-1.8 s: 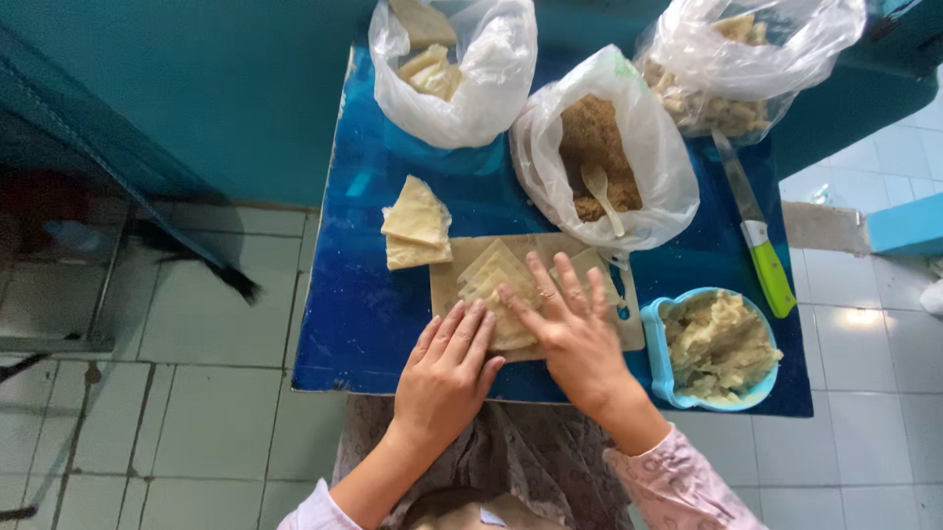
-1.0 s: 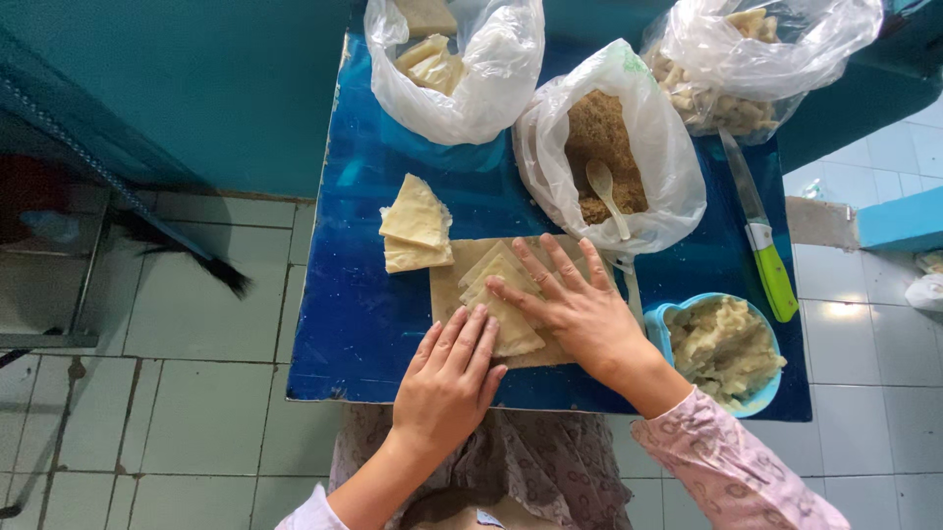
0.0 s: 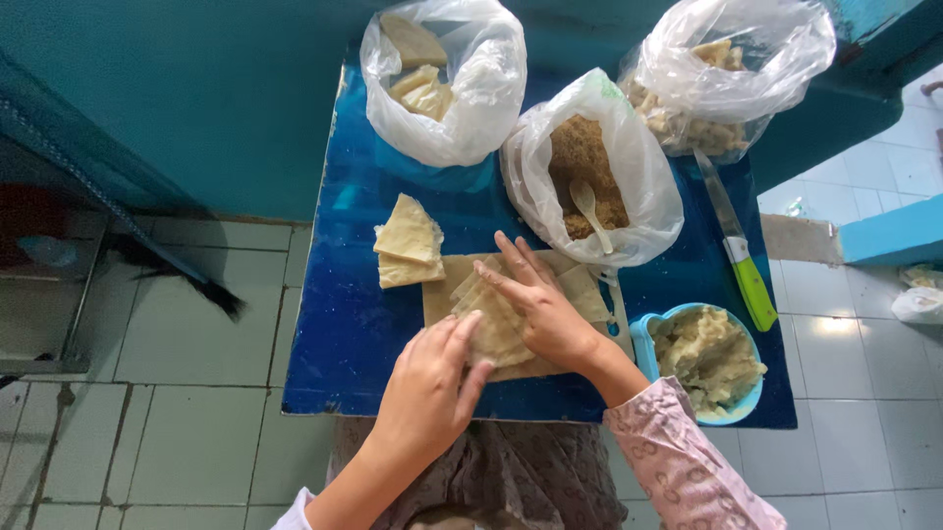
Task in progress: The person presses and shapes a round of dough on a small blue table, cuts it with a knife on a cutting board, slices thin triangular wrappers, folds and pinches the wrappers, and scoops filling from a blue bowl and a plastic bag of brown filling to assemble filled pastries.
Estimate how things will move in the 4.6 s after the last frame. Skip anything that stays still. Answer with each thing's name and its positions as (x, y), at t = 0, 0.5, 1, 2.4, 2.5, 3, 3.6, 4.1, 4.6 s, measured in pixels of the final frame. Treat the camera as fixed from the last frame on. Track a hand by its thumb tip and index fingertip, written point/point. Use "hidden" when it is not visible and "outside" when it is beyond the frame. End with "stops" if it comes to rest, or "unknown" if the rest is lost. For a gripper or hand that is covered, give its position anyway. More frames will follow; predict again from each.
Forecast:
small plastic spoon: (589, 212) (589, 212) (589, 212) (589, 212) (589, 212) (583, 204) (573, 179) (588, 191) (583, 211)
thin triangular wrapper: (501, 339) (501, 339) (501, 339) (501, 339) (501, 339) (501, 339) (501, 339) (501, 339) (483, 348)
folded triangular pastry: (584, 293) (584, 293) (584, 293) (403, 237) (404, 239) (412, 246) stops
left hand: (488, 367)/(472, 315) (477, 334)/(466, 286) (481, 335)/(470, 286) (409, 317)/(405, 292) (411, 319)/(407, 296) (429, 321)/(425, 301) (433, 329)/(427, 307) (453, 353)/(445, 340) (440, 344)/(435, 325)
right hand: (523, 309)/(475, 269) (531, 307)/(491, 259) (530, 311)/(491, 270) (432, 245)/(415, 185) (433, 258)/(417, 192) (599, 227)/(658, 160) (594, 175)/(654, 131) (638, 194)/(699, 166) (480, 361)/(490, 286)

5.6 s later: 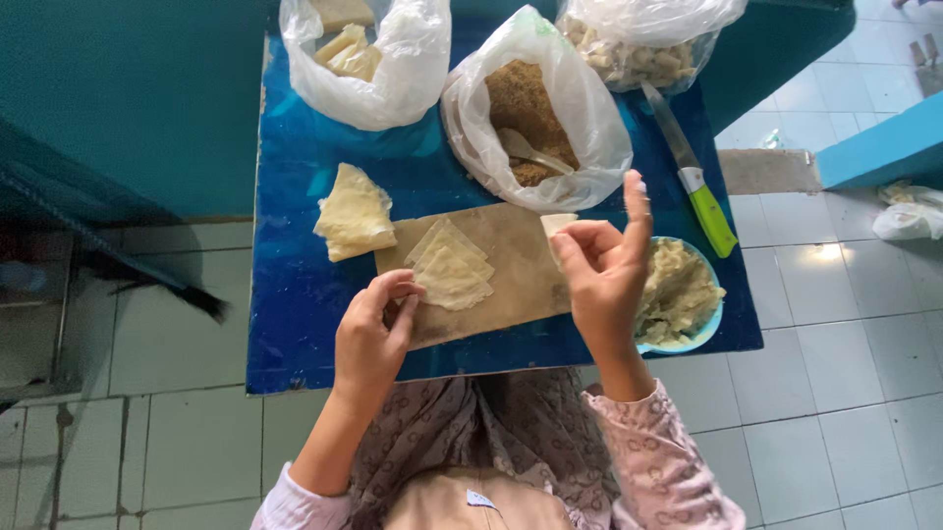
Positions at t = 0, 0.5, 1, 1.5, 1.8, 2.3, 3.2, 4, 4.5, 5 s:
small plastic spoon: (530, 152) (530, 152) (523, 161) (548, 167) (517, 154) (522, 157) (505, 154) (540, 277) (538, 289) (549, 266)
blue bowl of pale filling: (667, 294) (667, 294) (667, 294) (654, 300) (675, 259) (680, 249) stops
thin triangular wrapper: (560, 236) (531, 277) (531, 277) (531, 277) (531, 277) (531, 277) (531, 277) (516, 278) stops
left hand: (413, 300)/(407, 274) (428, 309)/(427, 280) (510, 286)/(492, 285) (601, 367)/(604, 370) (620, 342)/(626, 327) (479, 302)/(472, 289) (496, 282)/(486, 280) (482, 288)/(470, 262) (482, 287)/(467, 252) (491, 287)/(481, 252)
right hand: (560, 242)/(629, 183) (560, 240)/(590, 183) (562, 178)/(596, 98) (562, 173)/(625, 106) (538, 151)/(585, 78) (557, 159)/(625, 115) (542, 153)/(606, 110) (594, 281)/(653, 227) (576, 317)/(634, 265) (604, 276)/(672, 225)

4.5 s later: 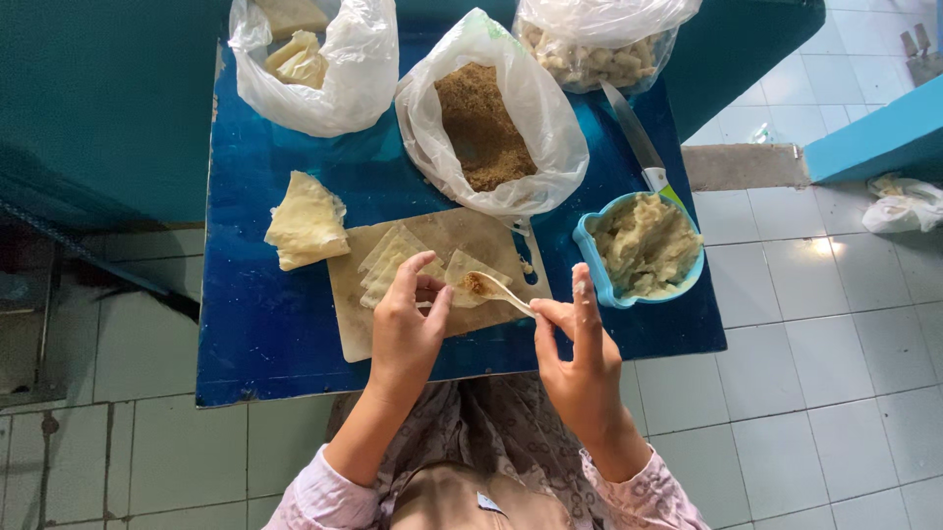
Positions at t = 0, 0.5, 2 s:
small plastic spoon: (497, 291) (512, 268) (484, 148)
left hand: (448, 289)/(432, 254) (457, 289)/(446, 254) (468, 311)/(471, 296)
right hand: (539, 319)/(589, 267) (567, 278)/(634, 225) (487, 296)/(506, 217)

